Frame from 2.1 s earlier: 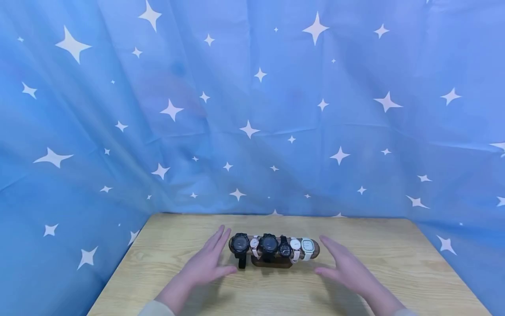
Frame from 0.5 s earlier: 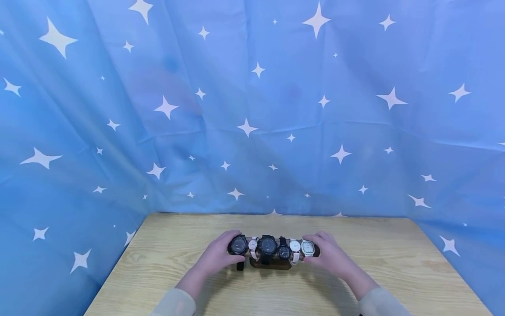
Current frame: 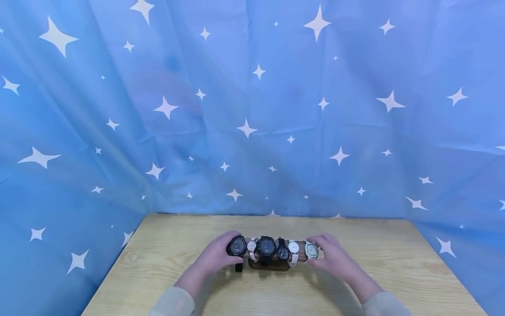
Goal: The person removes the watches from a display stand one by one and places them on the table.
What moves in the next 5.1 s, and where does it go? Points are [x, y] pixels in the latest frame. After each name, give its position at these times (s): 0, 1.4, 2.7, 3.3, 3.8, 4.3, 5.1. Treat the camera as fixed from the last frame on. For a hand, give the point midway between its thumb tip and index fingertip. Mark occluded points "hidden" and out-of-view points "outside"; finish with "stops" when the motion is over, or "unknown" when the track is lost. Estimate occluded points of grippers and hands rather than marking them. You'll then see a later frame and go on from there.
pale green square-faced watch: [312, 251] [324, 265] [318, 296] stops
right hand: [314, 251] [328, 265] [332, 296] [333, 299] [332, 291] [327, 267] [313, 253]

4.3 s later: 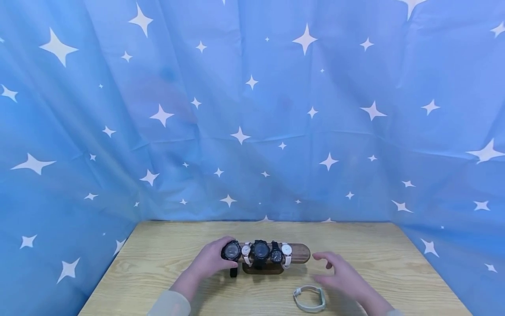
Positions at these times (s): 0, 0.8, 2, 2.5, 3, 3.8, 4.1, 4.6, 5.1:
pink-strap watch with round white face: [286, 252] [286, 252] [286, 252] [287, 251] [287, 252] [293, 251] [296, 252] [302, 252] [306, 252]
right hand: [319, 268] [306, 254] [290, 253] [289, 253] [288, 252] [295, 253] [298, 254] [305, 254] [309, 254]

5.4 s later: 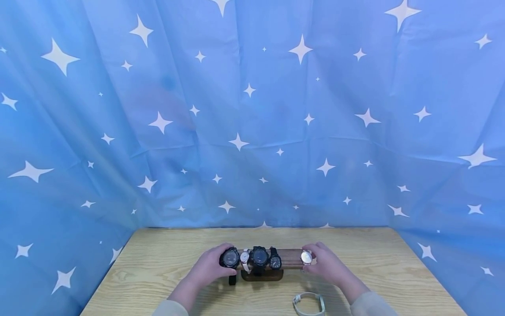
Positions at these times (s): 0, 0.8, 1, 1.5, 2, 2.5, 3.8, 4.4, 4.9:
pink-strap watch with round white face: [306, 258] [313, 267] [314, 268] [309, 274] [300, 283] [290, 290] [277, 304] stops
right hand: [310, 261] [316, 270] [316, 271] [311, 277] [304, 286] [293, 293] [288, 304] [290, 304] [292, 292]

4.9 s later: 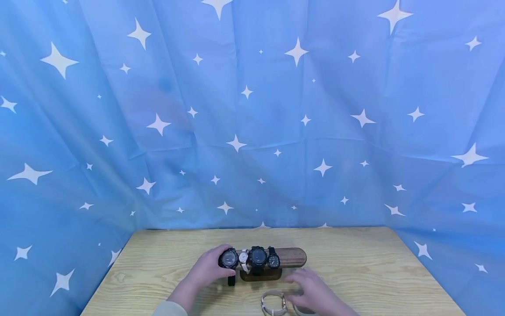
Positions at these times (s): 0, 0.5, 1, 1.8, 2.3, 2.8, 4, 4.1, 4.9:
small black watch: [274, 260] [274, 260] [274, 260] [273, 261] [274, 261] [278, 259] [292, 260] [294, 260] [302, 259]
right hand: [290, 291] [290, 279] [289, 270] [280, 262] [278, 262] [283, 261] [298, 261] [299, 261] [307, 261]

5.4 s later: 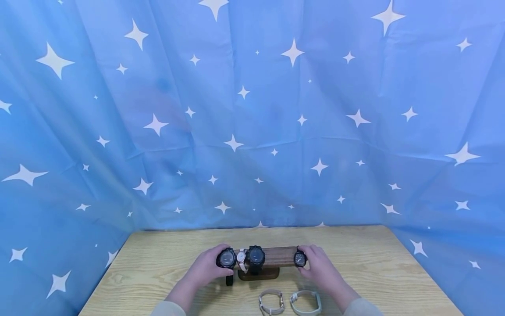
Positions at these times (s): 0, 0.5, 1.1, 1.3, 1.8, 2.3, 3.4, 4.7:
small black watch: [300, 259] [302, 259] [303, 267] [300, 271] [291, 274] [278, 274] [254, 292] [248, 302]
right hand: [306, 260] [308, 262] [308, 269] [304, 273] [295, 275] [283, 277] [258, 292] [258, 302]

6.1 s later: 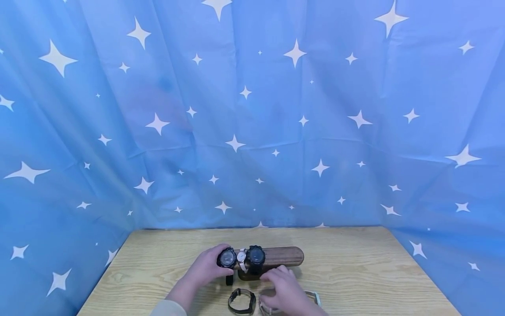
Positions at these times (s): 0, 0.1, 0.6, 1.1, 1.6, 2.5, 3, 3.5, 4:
large black digital watch with long strap: [227, 259] [227, 259] [227, 259] [227, 259] [227, 259] [227, 259] [223, 259] [220, 259] [213, 262]
left hand: [238, 260] [238, 260] [238, 260] [238, 260] [239, 259] [238, 258] [233, 258] [230, 258] [225, 260]
right hand: [266, 290] [267, 287] [275, 268] [284, 257] stops

